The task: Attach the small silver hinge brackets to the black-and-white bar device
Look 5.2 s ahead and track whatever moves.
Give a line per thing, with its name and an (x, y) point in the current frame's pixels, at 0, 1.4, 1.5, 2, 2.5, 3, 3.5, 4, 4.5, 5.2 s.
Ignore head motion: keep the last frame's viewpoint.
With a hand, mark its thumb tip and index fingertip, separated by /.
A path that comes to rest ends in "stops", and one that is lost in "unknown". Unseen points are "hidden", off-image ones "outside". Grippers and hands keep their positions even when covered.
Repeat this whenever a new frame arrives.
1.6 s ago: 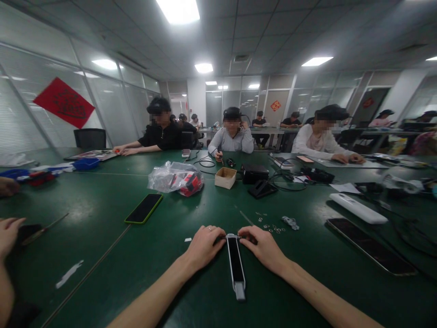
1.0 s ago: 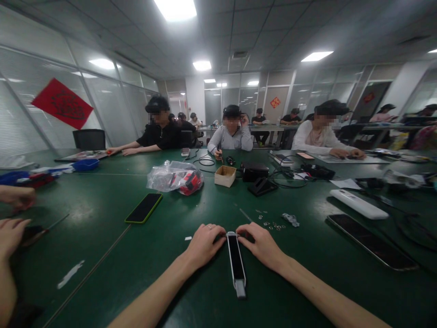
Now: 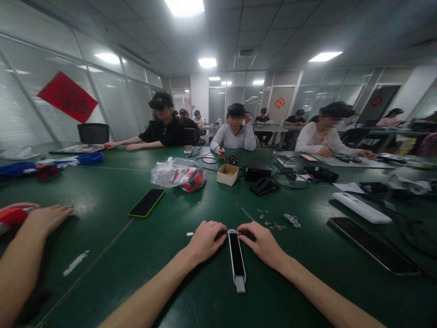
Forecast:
small silver hinge bracket: hidden hidden hidden hidden hidden (261, 219) (239, 234) (238, 235) hidden hidden
left hand: (225, 235)/(227, 234) (222, 234)/(226, 232) (222, 234)/(225, 232) (221, 235)/(225, 232) (221, 236)/(225, 233) (222, 237)/(226, 227) (238, 243)/(237, 240) (231, 236)/(233, 236) (221, 236)/(223, 235) (224, 235)/(225, 235)
right hand: (241, 236)/(237, 232) (274, 227)/(272, 228) (274, 228)/(273, 230) (275, 230)/(276, 232) (272, 233)/(277, 237) (265, 227)/(260, 224) (242, 238)/(241, 237) (244, 239)/(241, 239) (248, 234)/(245, 235) (247, 236)/(243, 236)

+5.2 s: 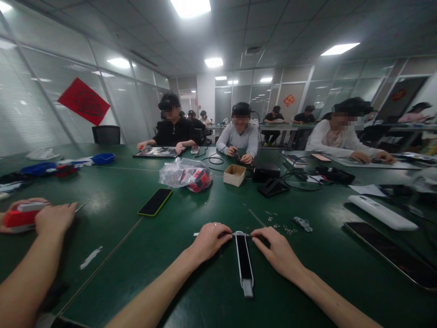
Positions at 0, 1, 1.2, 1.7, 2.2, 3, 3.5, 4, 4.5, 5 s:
small silver metal fastener: hidden hidden hidden (274, 234) (252, 233) (252, 235) stops
right hand: (255, 239)/(251, 239) (272, 228)/(267, 227) (284, 229)/(279, 229) (275, 237)/(275, 239) (255, 235)/(252, 236) (257, 237)/(252, 236) stops

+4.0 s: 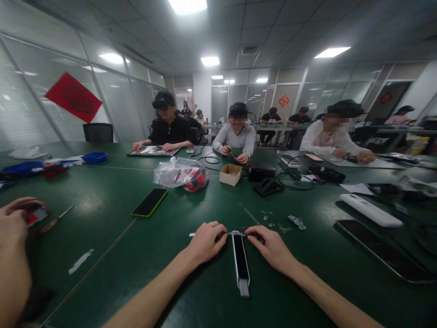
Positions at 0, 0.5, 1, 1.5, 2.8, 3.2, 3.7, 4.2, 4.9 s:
small silver hinge bracket: hidden hidden hidden hidden hidden (277, 219) (243, 239) (243, 238) hidden
left hand: (226, 234)/(227, 237) (226, 235)/(226, 238) (226, 235)/(227, 237) (226, 235)/(227, 237) (223, 235)/(226, 236) (222, 233)/(225, 229) (239, 245)/(241, 243) (241, 241)/(241, 242) (221, 229)/(226, 225)
right hand: (250, 237)/(244, 235) (250, 236)/(246, 236) (249, 237)/(246, 236) (247, 237)/(245, 236) (290, 226)/(290, 230) (276, 222)/(274, 226) (246, 241)/(242, 245) (244, 241)/(242, 246) (253, 234)/(249, 233)

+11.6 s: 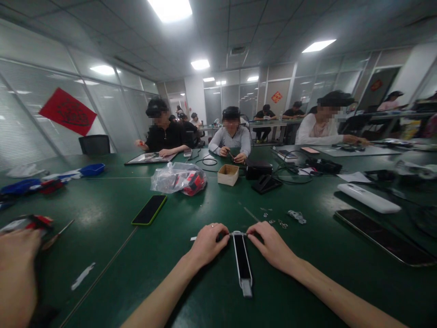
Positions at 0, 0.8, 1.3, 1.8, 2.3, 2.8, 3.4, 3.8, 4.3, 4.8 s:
small silver metal fastener: hidden hidden (285, 220) (253, 231) (249, 232) stops
right hand: (250, 235)/(247, 237) (291, 216)/(286, 217) (286, 223)/(286, 225) (257, 235)/(253, 235) (253, 234)/(249, 235) (252, 234)/(248, 235) (255, 235)/(249, 235) (254, 235)/(248, 233) (251, 235)/(247, 232) (251, 237)/(247, 234)

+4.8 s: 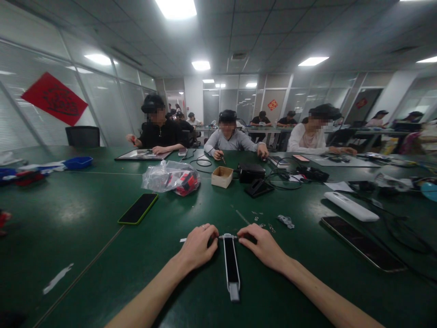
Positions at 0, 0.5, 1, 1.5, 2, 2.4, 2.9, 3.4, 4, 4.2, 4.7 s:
right hand: (241, 240)/(238, 237) (237, 239)/(235, 238) (237, 240)/(234, 238) (237, 240)/(234, 238) (238, 240)/(235, 238) (238, 239)/(235, 238) (238, 239)/(235, 238) (239, 239)/(236, 238) (240, 239)/(237, 239) (242, 239)/(238, 238) (277, 224)/(276, 227)

